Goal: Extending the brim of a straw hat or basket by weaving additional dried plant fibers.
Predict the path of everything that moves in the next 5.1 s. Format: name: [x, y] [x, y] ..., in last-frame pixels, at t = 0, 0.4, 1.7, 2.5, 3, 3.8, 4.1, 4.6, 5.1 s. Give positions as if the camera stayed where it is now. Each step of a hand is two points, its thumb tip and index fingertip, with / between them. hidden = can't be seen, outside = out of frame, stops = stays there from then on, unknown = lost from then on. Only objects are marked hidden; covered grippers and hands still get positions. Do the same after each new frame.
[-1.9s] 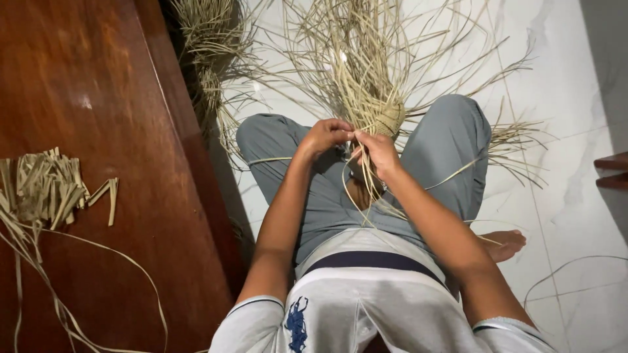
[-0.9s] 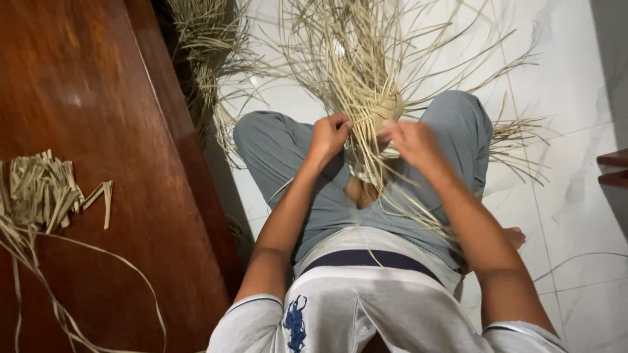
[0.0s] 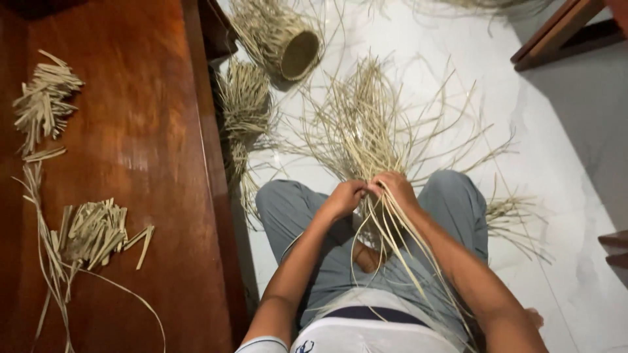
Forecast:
left hand: [363, 192]/[366, 193] [369, 194]/[365, 191] [366, 197]/[366, 197] [371, 201]/[372, 199] [368, 198]/[368, 195] [372, 202]/[371, 200] [371, 198]/[370, 195] [369, 200]/[370, 195] [375, 205]/[377, 199]
right hand: [371, 186]/[375, 184] [370, 188]/[375, 186] [371, 204]/[372, 198] [372, 197]/[376, 192] [367, 191]/[371, 185] [375, 192]/[376, 188] [383, 192]/[376, 194] [377, 193]/[377, 189] [375, 194]/[378, 190]

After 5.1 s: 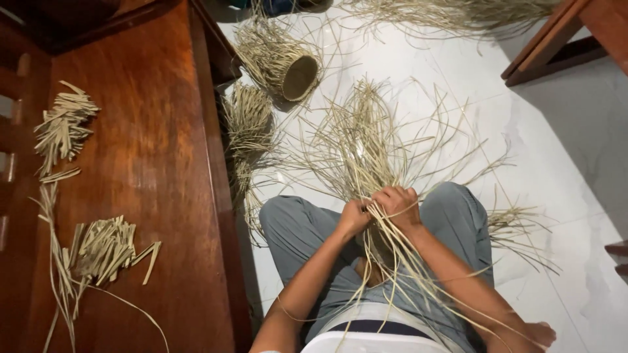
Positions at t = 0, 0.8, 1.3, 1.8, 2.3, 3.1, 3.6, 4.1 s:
left hand: [374, 213]/[375, 206] [371, 209]/[373, 211] [368, 202]/[368, 198] [372, 207]/[371, 205] [373, 194]/[368, 189] [319, 180]/[324, 184] [365, 202]/[360, 209] [373, 203]/[368, 201]
right hand: [373, 201]/[375, 198] [373, 198]/[374, 196] [378, 199]/[378, 195] [374, 198]/[375, 193] [366, 238]/[366, 223] [505, 225]/[544, 208] [374, 206]/[375, 204] [374, 200]/[370, 193]

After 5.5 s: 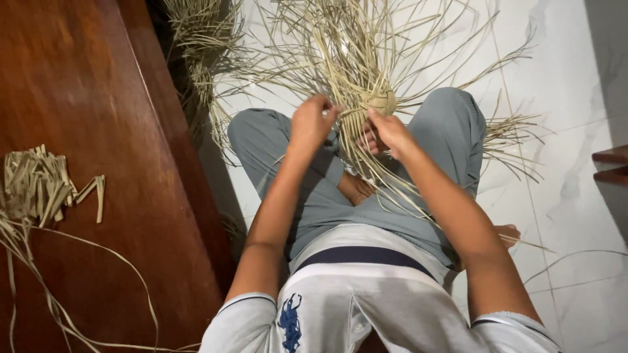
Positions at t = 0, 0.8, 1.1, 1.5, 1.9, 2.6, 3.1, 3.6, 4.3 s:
left hand: [337, 111]/[330, 111] [338, 115]/[341, 115] [348, 120]/[351, 120] [348, 117]/[352, 116] [352, 118]/[355, 115] [351, 115]/[354, 111] [355, 114]/[356, 110] [354, 116]/[354, 113] [360, 120]/[360, 114]
right hand: [368, 109]/[362, 129] [380, 110]/[381, 116] [359, 116]/[363, 98] [351, 112]/[357, 108] [354, 109]/[358, 104] [354, 118]/[357, 115] [359, 119]/[361, 119] [360, 119]/[364, 121] [360, 106]/[370, 104]

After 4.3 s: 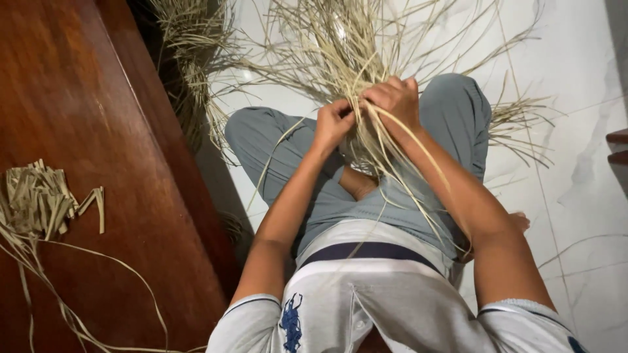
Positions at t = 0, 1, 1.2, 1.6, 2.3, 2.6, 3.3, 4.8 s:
left hand: [357, 114]/[357, 108] [361, 117]/[363, 112] [363, 114]/[362, 107] [355, 118]/[360, 115] [359, 115]/[359, 107] [368, 112]/[363, 106] [363, 88]/[361, 87] [359, 114]/[355, 114]
right hand: [356, 100]/[365, 98] [372, 98]/[377, 103] [371, 105]/[376, 104] [370, 119]/[376, 123] [369, 108]/[368, 102] [366, 105]/[369, 100] [348, 149]/[350, 149] outside

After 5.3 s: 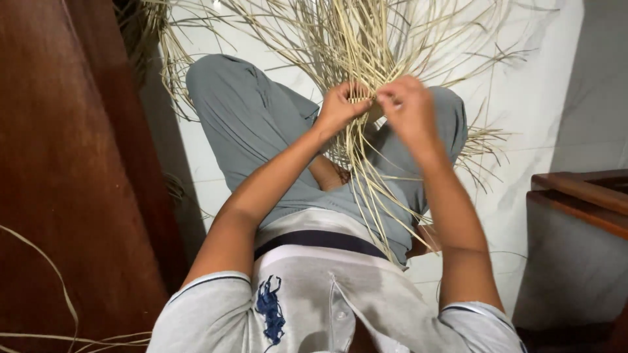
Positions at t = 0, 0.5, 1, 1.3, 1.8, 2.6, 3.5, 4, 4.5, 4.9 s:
partly woven straw basket with long loose fibers: [361, 100] [359, 103] [366, 104] [361, 96] [357, 108] [348, 107] [356, 104] [350, 109] stops
left hand: [375, 103]/[366, 94] [374, 104]/[371, 86] [383, 95]/[367, 89] [375, 79]/[362, 78] [325, 98]/[318, 95] [330, 105]/[331, 106] [342, 108]/[343, 107] [344, 112]/[346, 119] [344, 105]/[344, 108] [347, 99]/[345, 103]
right hand: [382, 97]/[384, 93] [377, 106]/[380, 101] [339, 65]/[347, 46] [381, 99]/[372, 112] [356, 123]/[350, 126] [349, 123]/[343, 123] [360, 126]/[357, 128] [405, 58]/[405, 42] [348, 110]/[360, 96] [354, 99]/[359, 95]

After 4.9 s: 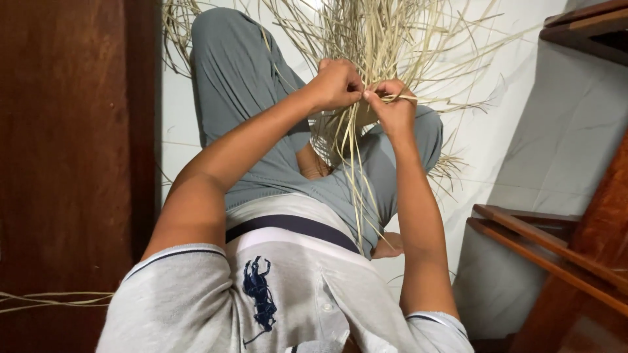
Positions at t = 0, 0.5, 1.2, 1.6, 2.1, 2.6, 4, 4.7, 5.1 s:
partly woven straw basket with long loose fibers: [359, 102] [360, 101] [362, 101] [364, 102] [368, 108] [377, 108] [373, 111] stops
left hand: [358, 94]/[355, 98] [353, 89]/[358, 92] [357, 91]/[361, 91] [365, 104]/[361, 100] [366, 96]/[364, 94] [367, 97]/[365, 95] [368, 102]/[368, 104] [361, 103]/[363, 104] [360, 102]/[362, 103]

